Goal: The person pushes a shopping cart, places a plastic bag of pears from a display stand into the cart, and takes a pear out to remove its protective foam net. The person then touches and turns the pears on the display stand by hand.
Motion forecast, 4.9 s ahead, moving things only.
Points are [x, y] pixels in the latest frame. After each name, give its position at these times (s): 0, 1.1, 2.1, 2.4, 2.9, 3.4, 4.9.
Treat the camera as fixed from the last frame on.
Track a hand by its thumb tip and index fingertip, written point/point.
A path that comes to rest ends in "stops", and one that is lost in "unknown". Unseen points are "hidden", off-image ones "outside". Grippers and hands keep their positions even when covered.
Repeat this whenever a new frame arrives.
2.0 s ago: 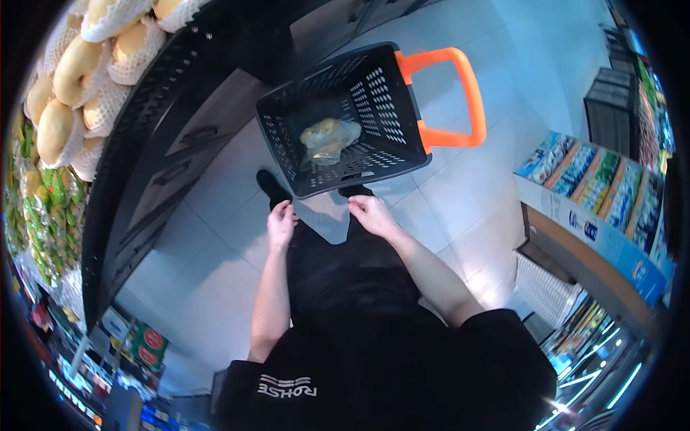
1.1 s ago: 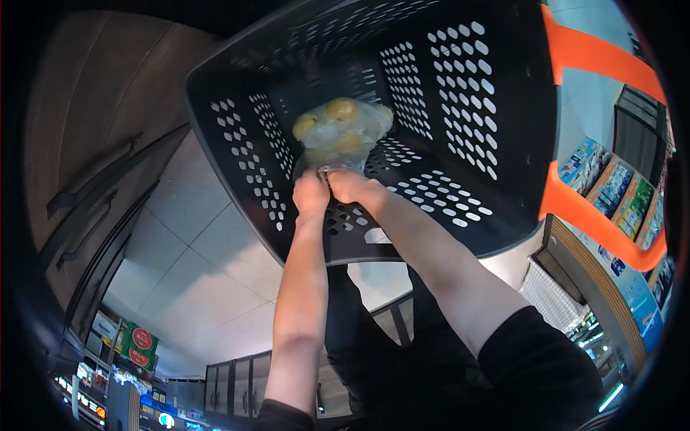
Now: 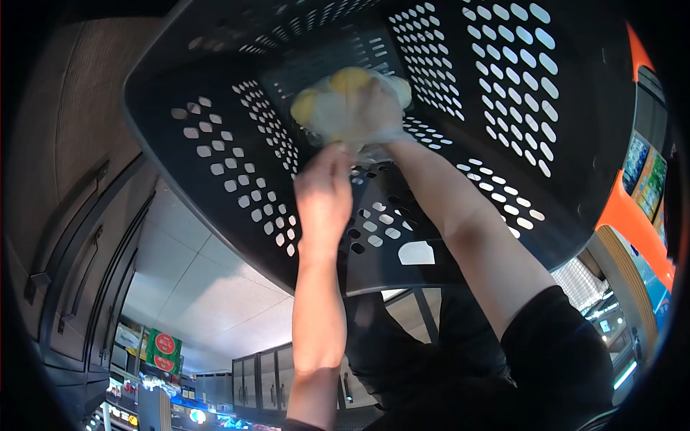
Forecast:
clear plastic bag of pears: [348, 111] [351, 109] [357, 127] [357, 127] [357, 127] [357, 127] hidden
yellow pear in white foam net: [372, 106] [361, 159] outside hidden hidden hidden hidden
left hand: [340, 153]/[344, 146] [328, 149]/[333, 140] outside/[361, 385] unknown
right hand: [357, 93]/[371, 87] [344, 159]/[343, 138] outside/[379, 424] unknown

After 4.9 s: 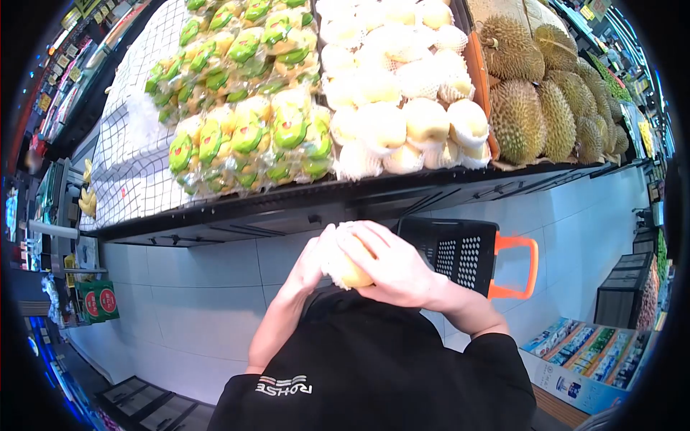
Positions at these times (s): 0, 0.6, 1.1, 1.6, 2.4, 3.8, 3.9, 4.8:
yellow pear in white foam net: [349, 256] [402, 29] [390, 21] [360, 27] [350, 38] [361, 38] stops
left hand: [326, 224]/[353, 239] [370, 76]/[342, 70] [397, 95]/[362, 61] [395, 90]/[363, 62] [361, 64]/[334, 48] [360, 56]/[338, 43] [357, 54]/[335, 42] [371, 80]/[360, 64]
right hand: [364, 282]/[341, 238] [401, 56]/[404, 10] [390, 39]/[398, 5] [366, 46]/[360, 10] [350, 58]/[349, 26] [373, 70]/[384, 53] [373, 64]/[384, 44] [392, 76]/[398, 55]

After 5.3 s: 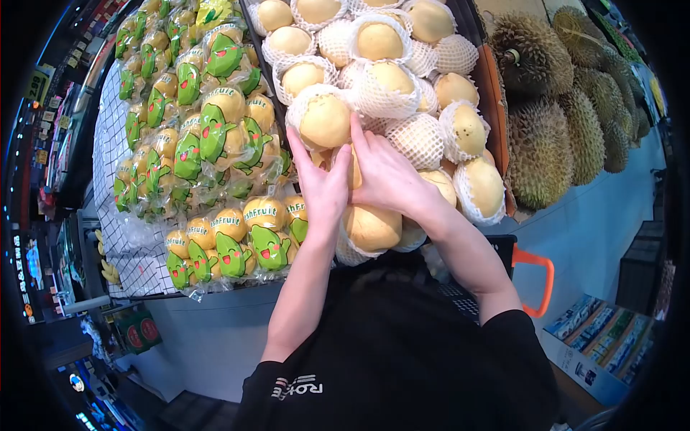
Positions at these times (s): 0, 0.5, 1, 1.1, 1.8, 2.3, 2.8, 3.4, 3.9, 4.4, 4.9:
yellow pear in white foam net: [322, 119] [330, 105] [326, 116] [326, 118] [322, 125] [323, 123] [325, 121] [329, 121] [329, 120] [338, 115] [332, 117]
left hand: [347, 146]/[293, 126] [351, 124]/[301, 106] [344, 132]/[297, 114] [344, 135]/[296, 118] [327, 123]/[307, 123] [330, 123]/[306, 123] [345, 125]/[307, 118] [343, 125]/[306, 118] [356, 129]/[298, 115] [364, 123]/[304, 105] [357, 122]/[303, 104]
right hand: [351, 193]/[358, 117] [347, 181]/[367, 106] [365, 107]/[357, 88] [358, 94]/[345, 81] [365, 122]/[351, 104] [366, 119]/[351, 104] [370, 121]/[355, 107] [371, 114]/[362, 101] [368, 114]/[361, 103] [370, 106]/[362, 101] [368, 121]/[344, 108]

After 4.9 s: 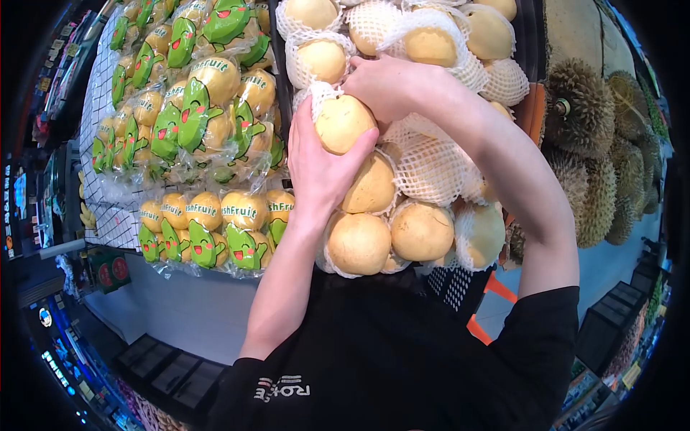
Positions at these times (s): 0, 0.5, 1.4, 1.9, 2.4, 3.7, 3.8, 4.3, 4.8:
brownish-yellow pear in white foam net: [369, 183] [369, 183] [369, 183] [369, 183] [369, 183] [369, 183] [369, 183] [369, 183] [351, 185]
left hand: [371, 135]/[312, 96] [376, 136]/[313, 85] [328, 156]/[307, 126] [336, 160]/[312, 125] [333, 148]/[313, 120] [300, 169]/[305, 156] [341, 198]/[323, 166] [344, 217]/[317, 181] [371, 253]/[312, 193]
right hand: [383, 131]/[360, 106] [388, 146]/[343, 90] [368, 185]/[387, 127] [340, 199]/[392, 131] [342, 205]/[394, 125] [384, 230]/[393, 202] [379, 245]/[386, 222] [348, 210]/[390, 160] [335, 208]/[389, 137]

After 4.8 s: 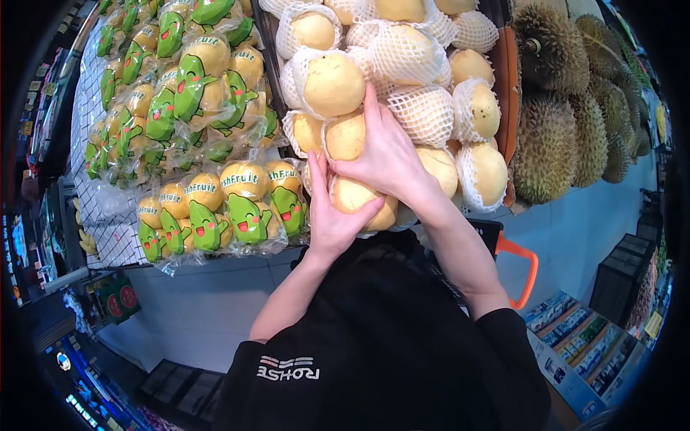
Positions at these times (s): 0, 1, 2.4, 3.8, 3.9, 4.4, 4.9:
yellow pear in white foam net: [329, 84] [328, 73] [316, 75] [332, 78] stops
left hand: [379, 201]/[310, 151] [350, 154]/[311, 132] [361, 144]/[306, 102] [363, 124]/[306, 91] [359, 125]/[307, 91] [334, 116]/[306, 87] [307, 114]/[297, 95]
right hand: [335, 161]/[376, 87] [340, 167]/[369, 81] [304, 88]/[300, 38] [355, 161]/[378, 111] [354, 164]/[372, 115] [344, 169]/[373, 89] [338, 162]/[378, 82]

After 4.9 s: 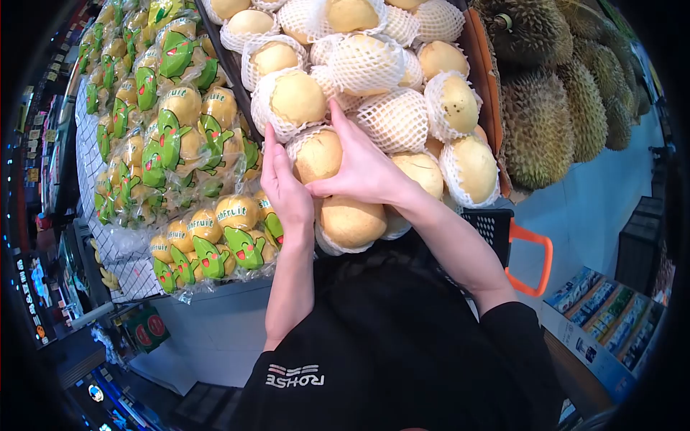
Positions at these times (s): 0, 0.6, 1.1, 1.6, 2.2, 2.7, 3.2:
left hand: [278, 145]/[269, 126] [281, 141]/[267, 120] [280, 134]/[257, 121] [290, 126]/[271, 116] [334, 158]/[280, 132] [324, 165]/[274, 135] [332, 255]/[321, 234]
right hand: [315, 185]/[342, 99] [315, 138]/[326, 89] [293, 122]/[295, 81] [298, 123]/[303, 76] [393, 157]/[398, 132] [390, 169]/[393, 144] [376, 237]/[376, 218]

